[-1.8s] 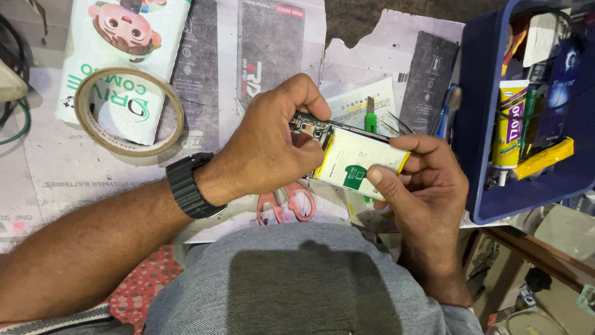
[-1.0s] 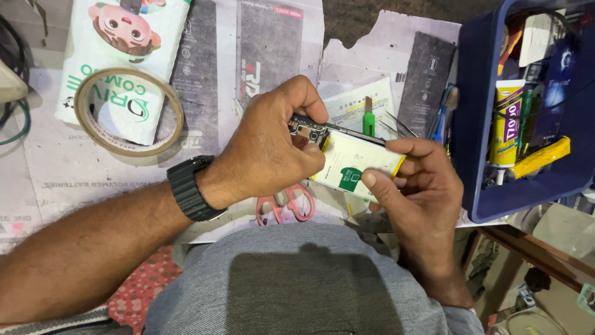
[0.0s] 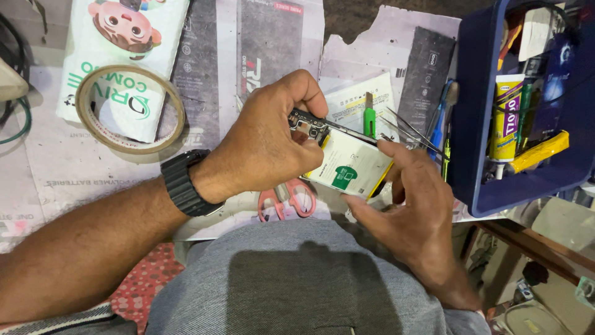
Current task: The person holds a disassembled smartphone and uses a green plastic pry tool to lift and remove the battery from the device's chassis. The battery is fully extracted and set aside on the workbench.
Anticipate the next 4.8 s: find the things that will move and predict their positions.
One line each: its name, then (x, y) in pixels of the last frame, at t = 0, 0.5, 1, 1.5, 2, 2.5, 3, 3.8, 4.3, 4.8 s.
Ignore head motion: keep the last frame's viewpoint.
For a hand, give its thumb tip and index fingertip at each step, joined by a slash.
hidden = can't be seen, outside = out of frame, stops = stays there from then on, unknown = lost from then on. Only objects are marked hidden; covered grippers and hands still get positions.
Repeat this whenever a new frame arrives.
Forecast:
left hand: (314, 147)/(318, 119) (314, 143)/(322, 117) (318, 140)/(328, 116) (318, 127)/(327, 117) (319, 126)/(328, 116) (321, 130)/(328, 117) (322, 135)/(328, 117) (320, 141)/(329, 118) (324, 144)/(329, 118) (324, 147)/(326, 118)
right hand: (347, 195)/(383, 140) (347, 198)/(386, 146) (359, 200)/(388, 145) (360, 202)/(391, 145) stops

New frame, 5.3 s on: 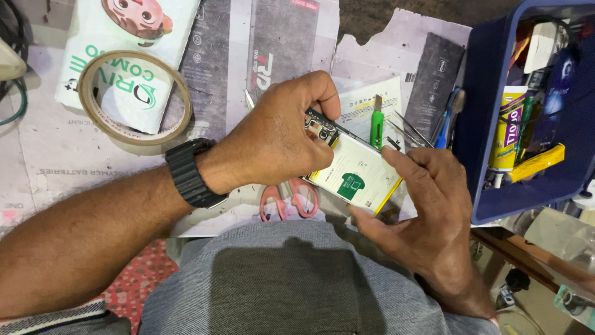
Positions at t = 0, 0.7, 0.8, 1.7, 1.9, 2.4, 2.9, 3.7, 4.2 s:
left hand: (326, 147)/(330, 119) (324, 149)/(330, 117) (325, 148)/(329, 118) (323, 144)/(332, 113) (326, 137)/(332, 110) stops

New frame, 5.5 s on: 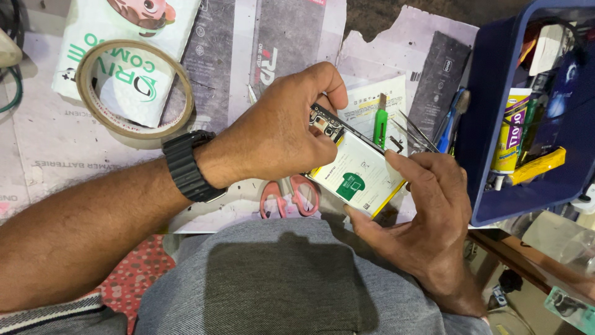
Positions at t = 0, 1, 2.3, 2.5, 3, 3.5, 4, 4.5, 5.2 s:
opened smartphone with white and yellow battery: (348, 166) (343, 164) (344, 165) (343, 164) (343, 165) (340, 165) (337, 166) (336, 165) (336, 154)
left hand: (329, 141)/(338, 108) (327, 147)/(338, 103) (328, 140)/(334, 126) (326, 145)/(335, 127) (324, 149)/(334, 126) (329, 150)/(333, 125) (319, 147)/(330, 127) (319, 148)/(330, 126) (328, 109)/(329, 113)
right hand: (352, 210)/(392, 155) (352, 209)/(388, 155) (350, 203)/(391, 154) (350, 203)/(391, 153) (347, 204)/(389, 155) (344, 204)/(386, 157) (342, 206)/(383, 159) (338, 208)/(379, 160) (333, 199)/(382, 144)

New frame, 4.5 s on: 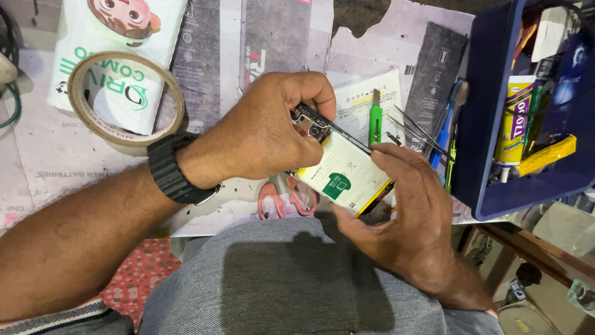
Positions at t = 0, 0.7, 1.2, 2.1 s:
opened smartphone with white and yellow battery: (334, 164) (334, 152) (337, 124) (338, 124)
left hand: (317, 146)/(326, 125) (323, 107)/(325, 111) (310, 58)/(335, 69) (309, 101)/(324, 69)
right hand: (339, 206)/(377, 156) (333, 197)/(379, 140) (343, 169)/(367, 125) (341, 167)/(353, 133)

